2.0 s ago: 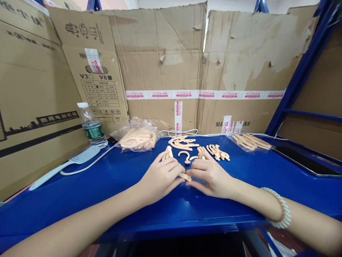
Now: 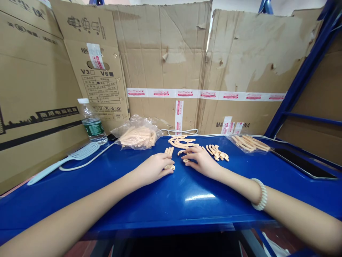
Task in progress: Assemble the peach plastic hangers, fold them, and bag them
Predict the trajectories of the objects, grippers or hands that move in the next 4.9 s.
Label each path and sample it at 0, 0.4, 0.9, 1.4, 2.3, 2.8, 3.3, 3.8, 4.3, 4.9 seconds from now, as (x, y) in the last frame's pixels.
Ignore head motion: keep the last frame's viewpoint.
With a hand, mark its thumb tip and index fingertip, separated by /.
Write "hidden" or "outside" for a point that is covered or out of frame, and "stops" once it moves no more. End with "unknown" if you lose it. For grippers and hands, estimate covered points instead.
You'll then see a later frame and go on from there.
left hand: (174, 169)/(175, 166) (175, 170)/(176, 168) (174, 169)/(176, 166) (173, 167)/(175, 163) (173, 168)/(174, 163) (172, 165)/(173, 162) (172, 166)/(172, 162) (172, 166)/(172, 161) (165, 150)/(166, 150) (164, 150)/(166, 150)
right hand: (185, 163)/(181, 160) (185, 164)/(178, 162) (185, 166)/(178, 161) (204, 152)/(199, 150) (210, 164)/(204, 151) (217, 158)/(211, 151) (221, 162)/(214, 157) (219, 154)/(216, 150) (208, 142)/(204, 140) (193, 149)/(184, 138)

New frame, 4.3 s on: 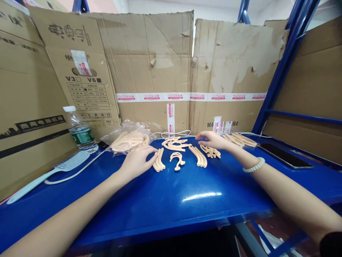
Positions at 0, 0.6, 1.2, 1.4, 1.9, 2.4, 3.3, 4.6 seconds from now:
peach folding hanger body: (174, 144) (174, 144) (173, 142) (175, 141) (185, 134) (197, 146) (160, 158) (166, 193)
peach curved hanger arm: hidden hidden hidden hidden hidden hidden (185, 166) (169, 196)
small peach hanger extension: hidden hidden hidden hidden hidden hidden (200, 155) (201, 166)
left hand: (158, 154)/(159, 153) (157, 154)/(159, 154) (157, 155)/(158, 155) (157, 156)/(159, 155) (162, 155)/(164, 151) (186, 191)/(187, 169) (159, 151)/(160, 156) (179, 175)/(176, 188)
right hand: (199, 142)/(196, 140) (185, 150)/(177, 140) (184, 147)/(182, 144) (184, 145)/(181, 140) (191, 129)/(191, 129) (200, 133)/(206, 137) (194, 155)/(198, 157) (187, 172)/(182, 177)

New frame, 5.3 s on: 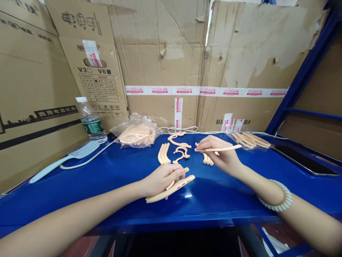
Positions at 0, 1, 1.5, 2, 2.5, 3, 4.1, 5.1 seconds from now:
peach folding hanger body: (171, 186) (168, 179) (172, 178) (173, 162) (171, 159) (172, 165) (176, 170) (177, 170)
peach hanger hook: hidden (172, 175) (176, 172) (178, 162) (177, 157) (179, 161) (182, 166) (184, 166)
peach curved hanger arm: (174, 188) (180, 181) (183, 174) (200, 160) (204, 156) (214, 144) (202, 151) (203, 151)
left hand: (188, 169)/(182, 183) (181, 158)/(186, 161) (174, 150)/(184, 158) (181, 157)/(180, 164) (177, 150)/(177, 161) (176, 153)/(175, 164) (181, 169)/(182, 166) (184, 168)/(184, 164)
right hand: (203, 151)/(196, 153) (220, 141)/(214, 137) (184, 195)/(183, 192) (193, 168)/(193, 170) (199, 166)/(195, 170) (203, 152)/(200, 154) (202, 164)/(201, 162) (202, 156)/(195, 153)

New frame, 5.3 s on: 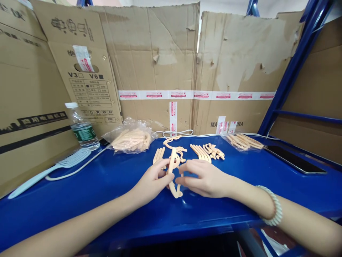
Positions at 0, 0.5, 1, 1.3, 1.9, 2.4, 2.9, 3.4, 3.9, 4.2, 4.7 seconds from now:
peach folding hanger body: (172, 175) (170, 166) (169, 161) (168, 168) (166, 176) (165, 177) (159, 182) (164, 175) (166, 174) (169, 170) (166, 176)
peach hanger hook: (178, 176) (177, 175) (171, 182) (166, 180) (165, 195) (165, 197) (169, 175) (176, 164) (174, 162) (187, 160) (190, 163)
small peach hanger extension: hidden (182, 155) (196, 169) (198, 179) (193, 180) (191, 174) (208, 139) (215, 150) (209, 149) stops
left hand: (179, 175)/(180, 166) (172, 167)/(178, 163) (167, 164)/(174, 155) (170, 169)/(175, 164) (171, 176)/(171, 181) (173, 171)/(171, 180) (168, 158)/(169, 161) (165, 155)/(166, 155) (165, 154)/(164, 156) (169, 160)/(165, 144) (181, 185)/(175, 186)
right hand: (187, 180)/(180, 180) (185, 177)/(181, 174) (188, 158)/(186, 154) (184, 167)/(182, 174) (180, 174)/(185, 186) (183, 173)/(188, 185) (212, 136)/(210, 138) (225, 146)/(214, 149) (182, 186)/(175, 176) (184, 184)/(183, 180) (183, 185)/(185, 185)

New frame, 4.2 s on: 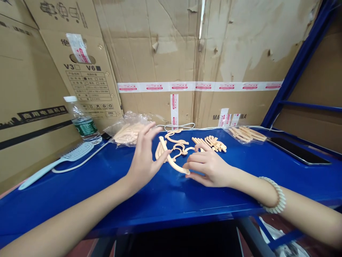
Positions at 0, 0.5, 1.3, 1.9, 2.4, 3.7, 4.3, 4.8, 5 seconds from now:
peach folding hanger body: (171, 161) (168, 168) (165, 167) (155, 152) (155, 152) (157, 153) (155, 148) stops
peach hanger hook: (189, 151) (192, 155) (192, 169) (196, 157) (200, 151) (185, 149) (185, 151) (185, 154) (185, 154)
left hand: (171, 152)/(167, 136) (183, 176)/(177, 177) (183, 178)/(176, 178) (171, 161)/(172, 163) (149, 158)/(155, 160) (166, 168)/(170, 157) (172, 161)/(174, 163) (174, 165)/(178, 163) (174, 165)/(179, 163)
right hand: (187, 174)/(185, 171) (185, 176)/(187, 176) (185, 180)/(186, 178) (187, 162)/(190, 162) (189, 153)/(190, 154) (180, 150)/(176, 148) (184, 154)/(179, 155) (184, 158)/(180, 162) (183, 159)/(178, 161)

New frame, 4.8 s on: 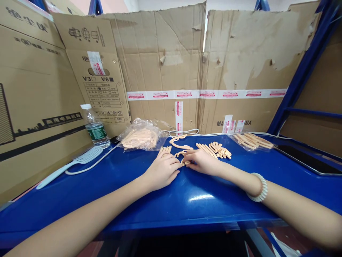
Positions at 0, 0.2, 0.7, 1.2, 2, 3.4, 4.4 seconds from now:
left hand: (179, 170)/(183, 169) (179, 170)/(183, 169) (179, 170)/(184, 169) (179, 171)/(185, 168) (178, 170)/(185, 168) (168, 167)/(172, 163) (168, 165)/(177, 161)
right hand: (188, 163)/(185, 167) (187, 165)/(183, 167) (189, 166)/(185, 165) (193, 161)/(191, 165) (189, 167)/(182, 163) (193, 147)/(190, 147) (175, 147)/(171, 143)

